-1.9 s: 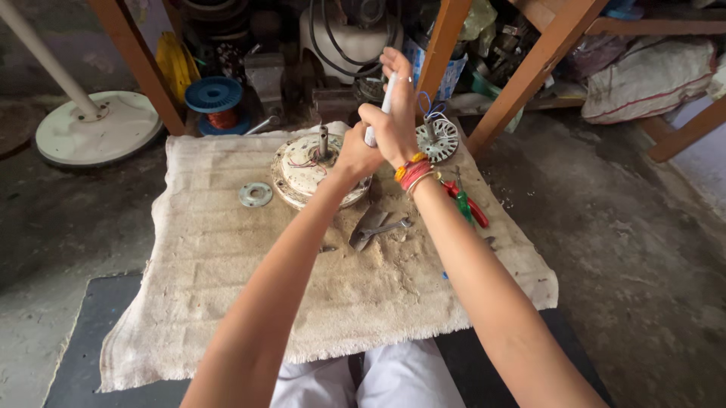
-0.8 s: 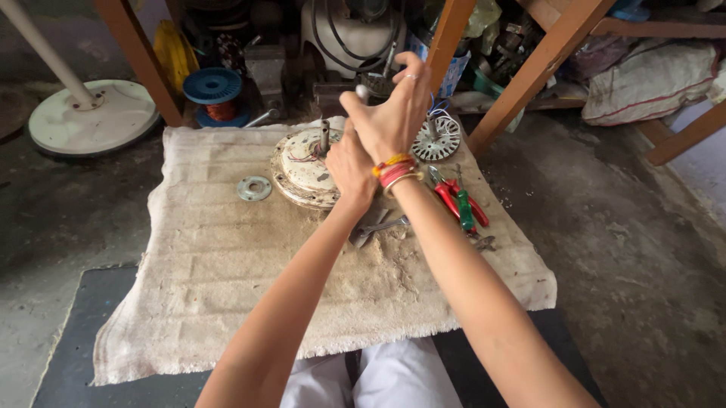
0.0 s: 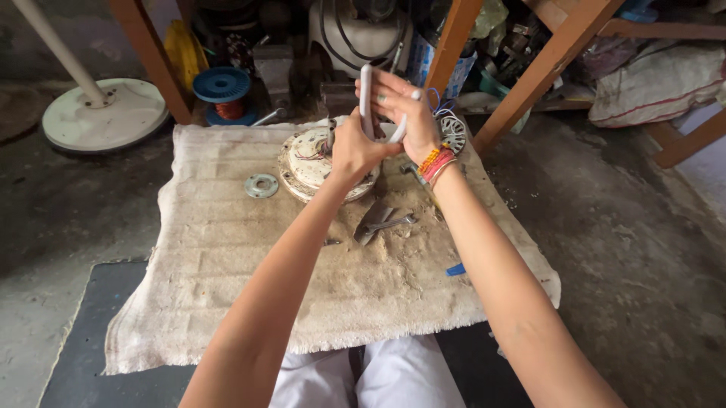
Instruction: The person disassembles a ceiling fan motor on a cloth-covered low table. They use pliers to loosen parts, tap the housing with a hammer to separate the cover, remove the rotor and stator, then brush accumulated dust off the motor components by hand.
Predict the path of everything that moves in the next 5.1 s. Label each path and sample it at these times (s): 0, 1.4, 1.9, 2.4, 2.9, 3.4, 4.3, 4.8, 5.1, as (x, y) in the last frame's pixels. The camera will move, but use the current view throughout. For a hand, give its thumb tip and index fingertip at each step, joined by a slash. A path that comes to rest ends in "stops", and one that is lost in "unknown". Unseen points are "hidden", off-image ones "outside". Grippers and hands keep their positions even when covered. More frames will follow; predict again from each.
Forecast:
white-handled pliers: (374, 130) (375, 133) (374, 132) (368, 128) (353, 97) (302, 162) (243, 200) (248, 210) (248, 210)
hammer with wooden handle: (415, 177) (377, 219) (387, 216) (400, 211) (416, 197) (422, 200) stops
brown-handled screwdriver: (370, 222) (370, 222) (370, 222) (370, 222) (370, 222) (370, 222) (370, 222) (368, 223) (381, 208)
small steel spanner: (391, 223) (391, 223) (391, 223) (391, 223) (391, 223) (391, 223) (391, 223) (375, 224) hidden
left hand: (401, 146)/(373, 122) (401, 143)/(371, 132) (398, 144)/(366, 129) (392, 133)/(358, 129) (384, 96)/(349, 101) (313, 143)/(286, 160) (259, 201)/(229, 185) (330, 252)/(334, 238) (321, 243)/(323, 238)
right hand: (382, 97)/(367, 72) (388, 208)/(377, 216) (391, 206)/(381, 215) (399, 202)/(393, 214) (421, 213)/(428, 209) (361, 206)/(359, 200) (376, 213)/(377, 197) (380, 229)/(375, 209) (390, 215)/(389, 205)

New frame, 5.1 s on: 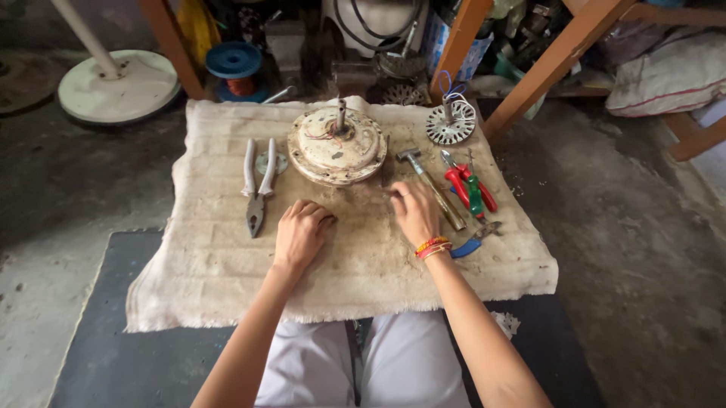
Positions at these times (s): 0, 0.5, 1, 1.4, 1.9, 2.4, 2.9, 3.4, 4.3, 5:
hammer with wooden handle: (431, 188) (431, 188) (431, 188) (431, 188) (423, 192) (429, 154) (383, 181) (393, 182) (415, 194) (424, 136)
cream ceiling fan motor: (338, 144) (338, 144) (338, 144) (340, 143) (343, 135) (340, 125) (344, 123) (343, 124) (345, 136) (341, 135)
brown-handled screwdriver: (388, 190) (401, 196) (413, 202) (410, 201) (405, 200) stops
small steel spanner: hidden hidden hidden (415, 173) (420, 208) stops
bunch of small dark screws: (326, 221) hidden hidden hidden hidden hidden hidden hidden hidden (277, 224)
left hand: (328, 221)/(330, 217) (309, 208)/(307, 205) (299, 196)/(289, 180) (352, 122)/(341, 124) (348, 101)/(336, 118) (336, 89)/(325, 107) (336, 91)/(325, 107) (337, 89)/(326, 107) (344, 112)/(337, 125) (347, 161)/(342, 146)
right hand: (396, 198)/(395, 188) (419, 191)/(422, 169) (414, 201)/(421, 182) (420, 200)/(435, 180) (417, 203)/(427, 210) (408, 200)/(417, 186) (379, 215)/(388, 206) (370, 213)/(377, 210) (403, 215)/(405, 221) (418, 163)/(419, 165)

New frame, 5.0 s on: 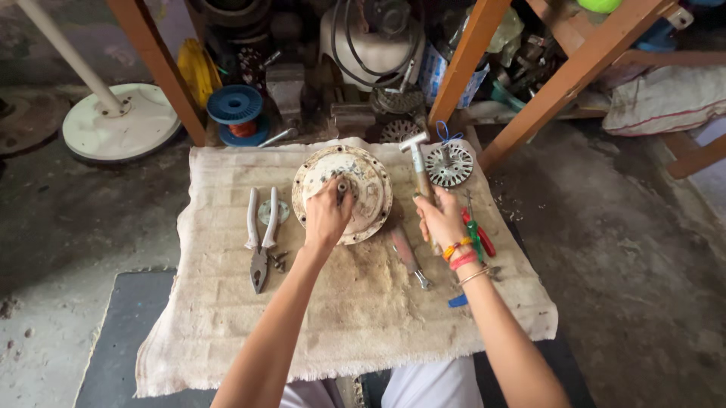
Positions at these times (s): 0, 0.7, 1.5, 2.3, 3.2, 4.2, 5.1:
hammer with wooden handle: (423, 181) (419, 185) (443, 179) (463, 195) (436, 215) (412, 225) (423, 203)
left hand: (347, 194)/(342, 179) (346, 231)/(345, 214) (345, 229)/(346, 213) (346, 227)/(345, 212) (342, 220)/(341, 206) (333, 220)/(334, 207) (324, 229)/(328, 218)
right hand: (418, 195)/(418, 196) (426, 195)/(431, 199) (430, 203)/(431, 196) (437, 213)/(442, 212) (424, 230)/(425, 222) (412, 235)/(415, 232) (425, 229)/(428, 220)

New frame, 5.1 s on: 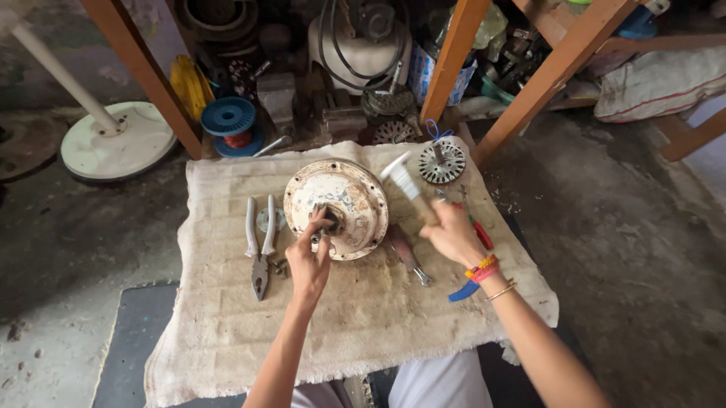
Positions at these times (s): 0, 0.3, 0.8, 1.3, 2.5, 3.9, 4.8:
hammer with wooden handle: (420, 202) (469, 151) (448, 175) (436, 164) (399, 119) (384, 159) (408, 140)
cream ceiling fan motor: (336, 209) (337, 210) (347, 216) (329, 196) (325, 187) (330, 185) (338, 186)
left hand: (323, 233)/(327, 221) (316, 231)/(323, 223) (293, 195)/(308, 203) (279, 158)/(293, 174) (266, 163)/(285, 174) (271, 163)/(290, 173) (282, 156)/(299, 171)
right hand: (424, 227)/(426, 218) (445, 185)/(451, 177) (441, 208)/(445, 200) (420, 190)/(424, 187) (404, 157)/(412, 127) (400, 181)/(400, 153) (418, 171)/(422, 151)

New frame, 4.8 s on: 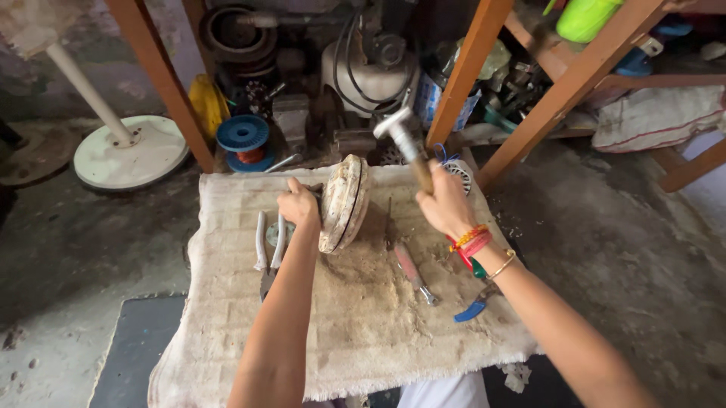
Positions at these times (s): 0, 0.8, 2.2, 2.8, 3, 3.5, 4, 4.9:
hammer with wooden handle: (416, 162) (409, 177) hidden (444, 257) stops
cream ceiling fan motor: (344, 204) (350, 206) (375, 229) (371, 231) (370, 234) (371, 231) (368, 231) (365, 236)
left hand: (290, 173)/(306, 188) (298, 170)/(311, 186) (362, 208)/(335, 195) (319, 204)/(330, 212) (317, 204)/(328, 210) (320, 195)/(328, 197) (333, 206)/(334, 210) (342, 227)/(317, 215)
right hand: (424, 192)/(428, 172) (420, 207)/(423, 186) (396, 221)/(417, 195) (409, 182)/(405, 180) (411, 187)/(411, 183) (421, 187)/(407, 186) (416, 210)/(417, 206) (406, 207)/(394, 201)

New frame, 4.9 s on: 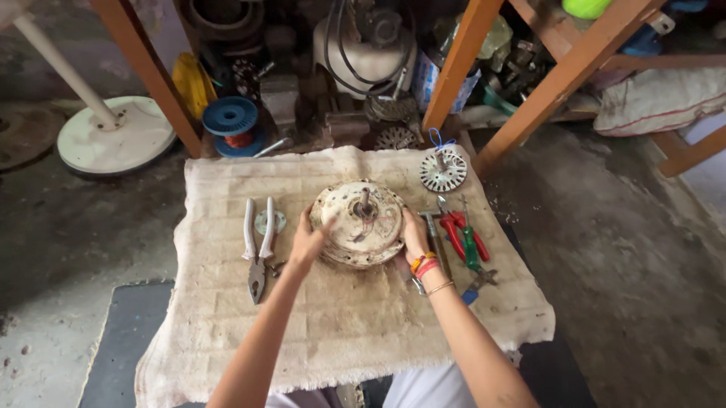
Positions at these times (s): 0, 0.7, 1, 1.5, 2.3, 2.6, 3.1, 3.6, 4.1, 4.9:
hammer with wooden handle: (438, 246) (438, 246) (438, 246) (440, 248) (443, 252) (457, 212) (450, 166) (452, 165) (412, 202) (422, 199)
cream ceiling fan motor: (360, 222) (368, 232) (362, 212) (362, 203) (357, 197) stops
left hand: (336, 214)/(310, 200) (325, 213)/(315, 216) (322, 188)/(317, 209) (342, 163)/(306, 167) (355, 163)/(347, 155) (355, 164)/(348, 155) (348, 158)/(344, 153) (347, 162)/(343, 149) (343, 160)/(338, 145) (334, 161)/(332, 146)
right hand: (401, 192)/(389, 186) (409, 201)/(401, 197) (409, 188)/(405, 204) (408, 172)/(405, 193) (420, 231)/(422, 237) (448, 213)/(446, 193) (447, 196)/(454, 174) (432, 192)/(440, 182) (423, 214)/(428, 200) (421, 215)/(432, 212)

